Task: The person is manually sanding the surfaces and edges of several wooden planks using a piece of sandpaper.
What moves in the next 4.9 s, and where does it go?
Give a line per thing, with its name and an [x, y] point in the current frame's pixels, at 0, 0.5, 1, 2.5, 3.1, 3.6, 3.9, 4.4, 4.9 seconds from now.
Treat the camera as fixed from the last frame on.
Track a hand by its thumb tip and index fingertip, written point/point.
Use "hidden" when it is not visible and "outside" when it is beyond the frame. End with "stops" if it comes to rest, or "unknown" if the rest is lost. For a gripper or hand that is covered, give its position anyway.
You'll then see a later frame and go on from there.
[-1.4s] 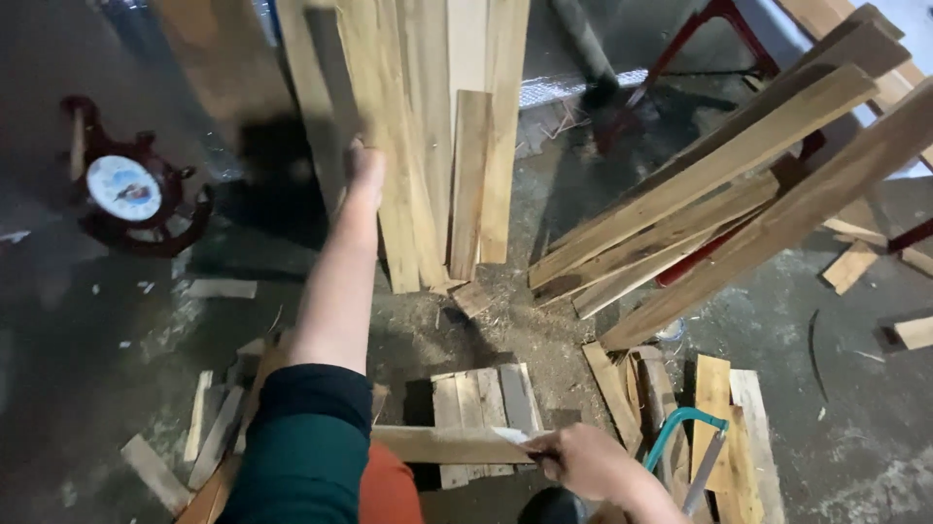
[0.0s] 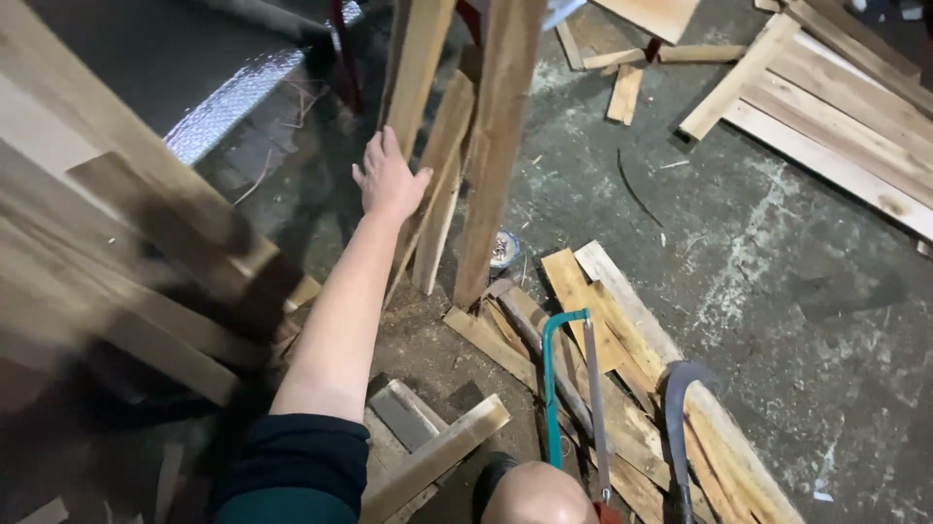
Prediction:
yellowish wooden plank: [418, 70] [413, 75] [251, 190] [79, 501] [50, 518] outside outside outside outside
maroon sandpaper sheet with white backing: hidden hidden outside outside [502, 395] [232, 511] [164, 493] [179, 460] [369, 413]
left hand: [428, 174]/[385, 130] [413, 157]/[374, 113] [306, 240]/[297, 225] [114, 477]/[139, 444] [90, 499]/[107, 460] outside/[14, 501] outside outside outside

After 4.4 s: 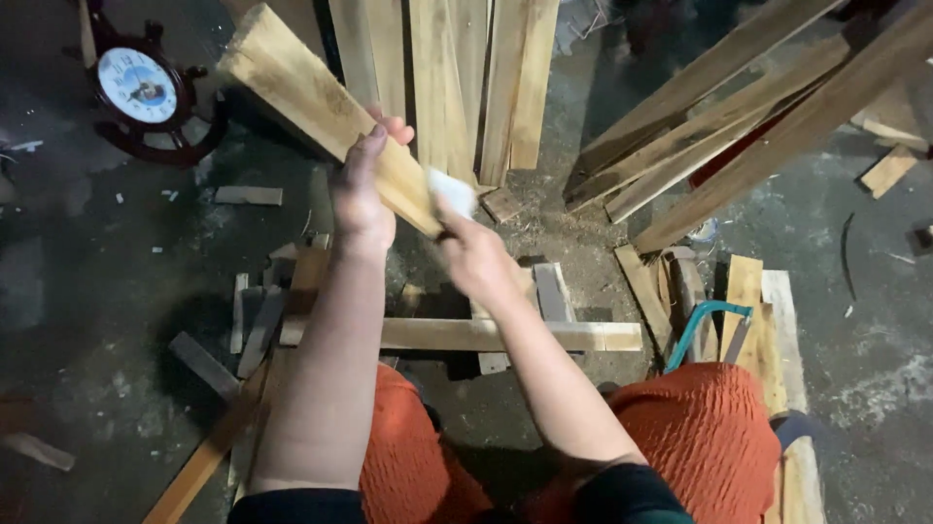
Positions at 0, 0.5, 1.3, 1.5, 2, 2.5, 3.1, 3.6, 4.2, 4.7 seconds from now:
yellowish wooden plank: [364, 143] [383, 166] [395, 169] [389, 165] [404, 170] [449, 184] [456, 193] [431, 173] [440, 164] [428, 176]
maroon sandpaper sheet with white backing: [450, 195] [528, 278] [469, 240] [518, 270] [533, 246] [547, 233] [553, 232] [496, 220] [494, 218] [518, 245]
left hand: [377, 125]/[381, 111] [387, 138]/[377, 108] [395, 138]/[385, 98] [384, 134]/[382, 104] [403, 144]/[402, 115] [448, 161]/[470, 139] [462, 171]/[480, 149] [445, 152]/[452, 129] [462, 164]/[468, 146] [442, 161]/[443, 127]
right hand: [448, 243]/[438, 213] [520, 292]/[520, 263] [463, 281]/[463, 235] [500, 298]/[499, 276] [513, 263]/[509, 251] [520, 258]/[519, 256] [530, 259]/[530, 260] [480, 262]/[524, 208] [483, 275]/[479, 227] [497, 273]/[500, 237]

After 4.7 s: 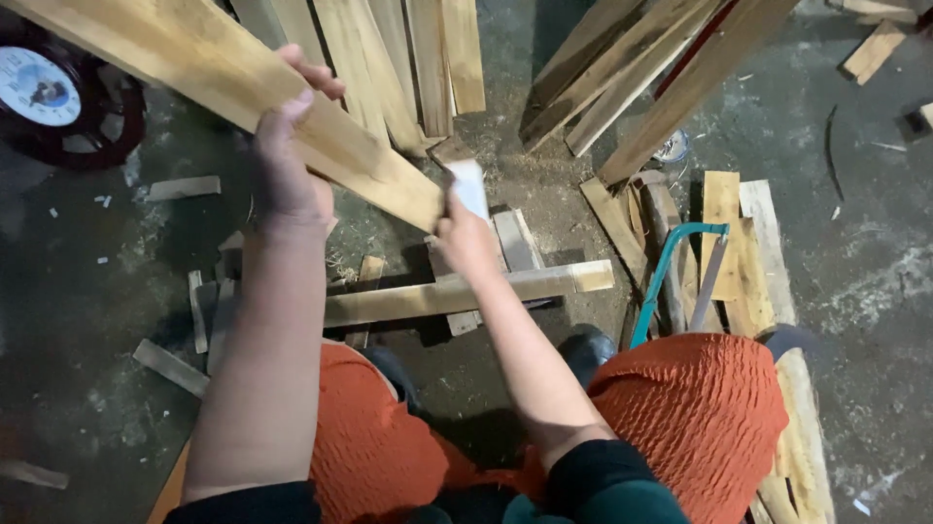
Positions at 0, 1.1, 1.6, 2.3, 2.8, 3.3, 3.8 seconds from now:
yellowish wooden plank: [299, 119] [302, 111] [303, 114] [302, 91] [299, 108] [311, 111] [314, 110]
maroon sandpaper sheet with white backing: [465, 191] [475, 222] [415, 176] [447, 175] [512, 224] [489, 175] [522, 210]
left hand: [308, 98]/[303, 56] [320, 99]/[332, 97] [304, 82]/[322, 111] [235, 81]/[288, 43] [284, 62]/[298, 101] [274, 73]/[256, 76] [293, 74]/[306, 82]
right hand: [447, 225]/[445, 185] [456, 249]/[467, 208] [410, 231]/[402, 186] [457, 221]/[451, 208] [512, 237]/[512, 239] [481, 211]/[474, 192] [515, 231]/[509, 220]

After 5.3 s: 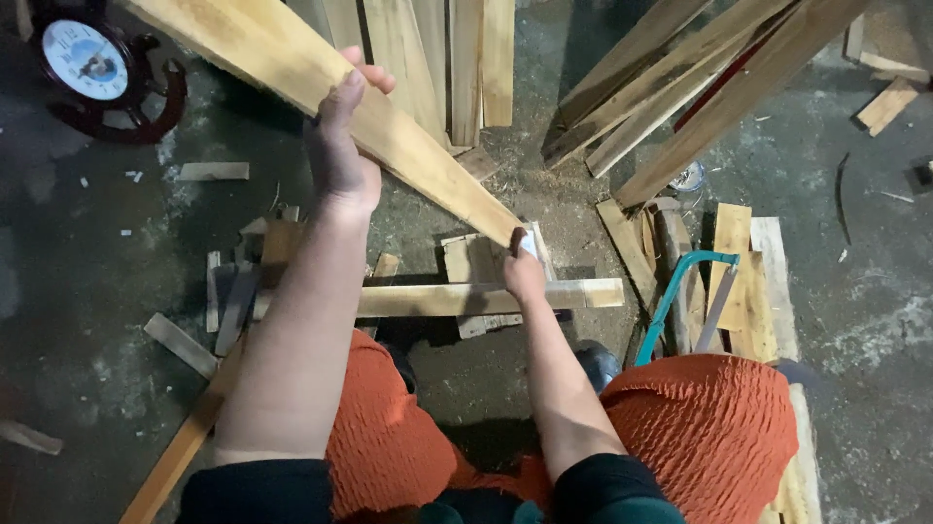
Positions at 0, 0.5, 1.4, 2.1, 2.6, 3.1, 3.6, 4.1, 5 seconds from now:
yellowish wooden plank: [357, 111] [353, 113] [353, 115] [368, 125] [304, 129] [363, 106] [385, 115] [381, 109] [338, 110]
maroon sandpaper sheet with white backing: [523, 245] [490, 194] [520, 199] [545, 229] [519, 197] [448, 173] [514, 248] [517, 201] [528, 233]
left hand: [362, 85]/[379, 85] [352, 84]/[371, 82] [357, 76]/[357, 116] [381, 90]/[373, 112] [237, 83]/[274, 82] [347, 83]/[381, 81] [367, 88]/[405, 89] [343, 89]/[407, 81] [288, 78]/[348, 44]
right hand: [511, 255]/[511, 252] [473, 233]/[479, 197] [496, 229]/[511, 196] [522, 250]/[539, 215] [500, 231]/[500, 199] [447, 233]/[436, 202] [501, 262]/[497, 248] [501, 231]/[501, 200] [514, 246]/[523, 223]

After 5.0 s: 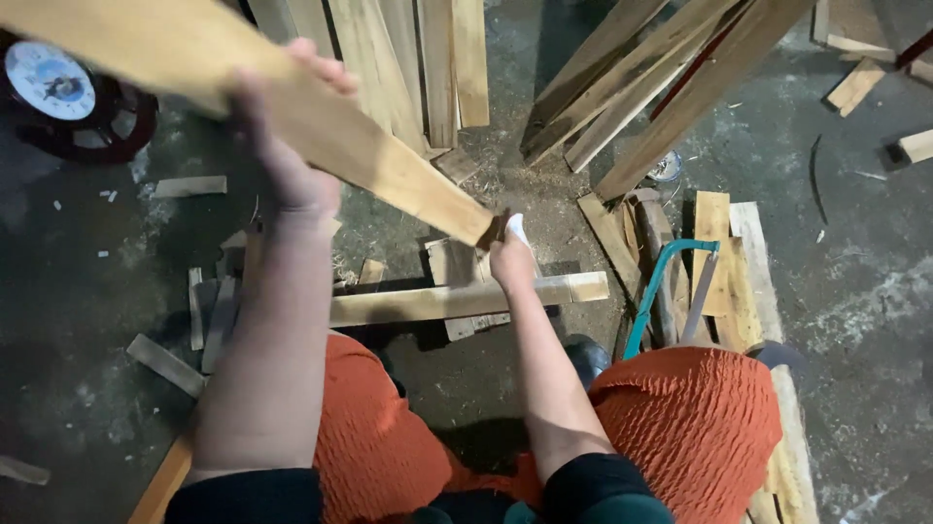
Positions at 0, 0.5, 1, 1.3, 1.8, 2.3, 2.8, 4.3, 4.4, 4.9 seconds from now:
yellowish wooden plank: [303, 116] [439, 122] [464, 111] [581, 154] [410, 121] [317, 117] [330, 114] [355, 115] [354, 113] [343, 116]
maroon sandpaper sheet with white backing: [512, 230] [478, 181] [488, 209] [511, 122] [474, 203] [389, 240] [489, 194] [425, 171] [449, 176] [438, 189]
left hand: [248, 86]/[310, 50] [447, 143]/[432, 129] [450, 129]/[433, 113] [408, 104]/[376, 118] [327, 76]/[264, 48] [252, 73]/[290, 43] [297, 70]/[336, 50] [371, 101]/[385, 91] [362, 99]/[385, 86] [300, 83]/[354, 70]
right hand: [498, 244]/[505, 220] [464, 212]/[459, 199] [459, 207]/[465, 201] [521, 174]/[521, 177] [503, 184]/[491, 180] [414, 259]/[410, 251] [492, 212]/[483, 194] [432, 226]/[420, 173] [449, 217]/[444, 173] [440, 223]/[426, 179]

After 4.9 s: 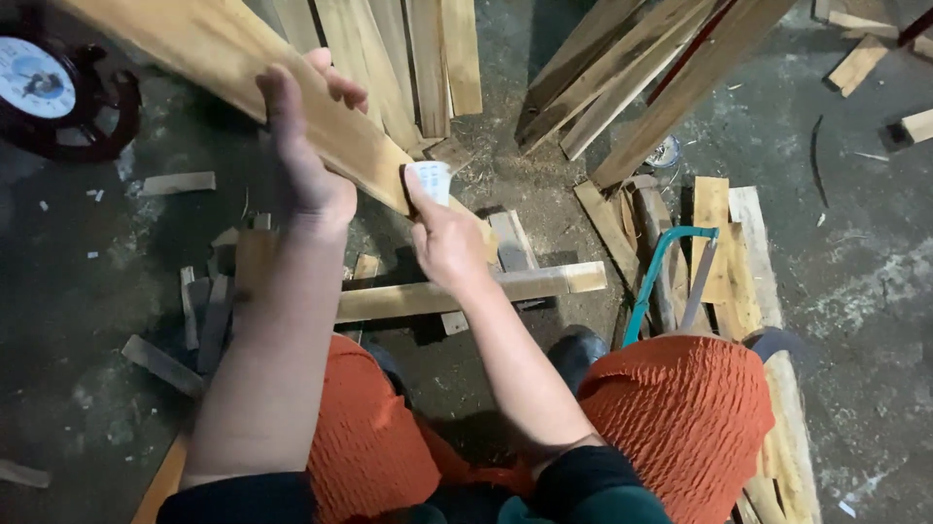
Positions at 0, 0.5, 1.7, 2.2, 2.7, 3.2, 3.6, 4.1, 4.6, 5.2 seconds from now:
yellowish wooden plank: [318, 116] [244, 127] [293, 119] [271, 117] [284, 124] [278, 132] [298, 113] [325, 111] [330, 128] [328, 127]
maroon sandpaper sheet with white backing: [427, 185] [521, 208] [461, 203] [465, 216] [427, 196] [463, 226] [454, 196] [406, 174] [496, 226] [509, 231]
left hand: [267, 85]/[328, 67] [81, 76]/[171, 30] [256, 91]/[246, 71] [263, 95]/[218, 57] [268, 81]/[252, 94] [239, 84]/[252, 77] [251, 84]/[302, 62] [302, 87]/[346, 75] [316, 97]/[357, 80] [334, 127]/[378, 110]
right hand: [430, 219]/[414, 175] [506, 221]/[500, 196] [466, 225]/[460, 207] [465, 237]/[460, 236] [421, 237]/[414, 190] [457, 243]/[453, 227] [452, 230]/[444, 209] [411, 228]/[400, 179] [492, 238]/[483, 223] [513, 240]/[505, 244]

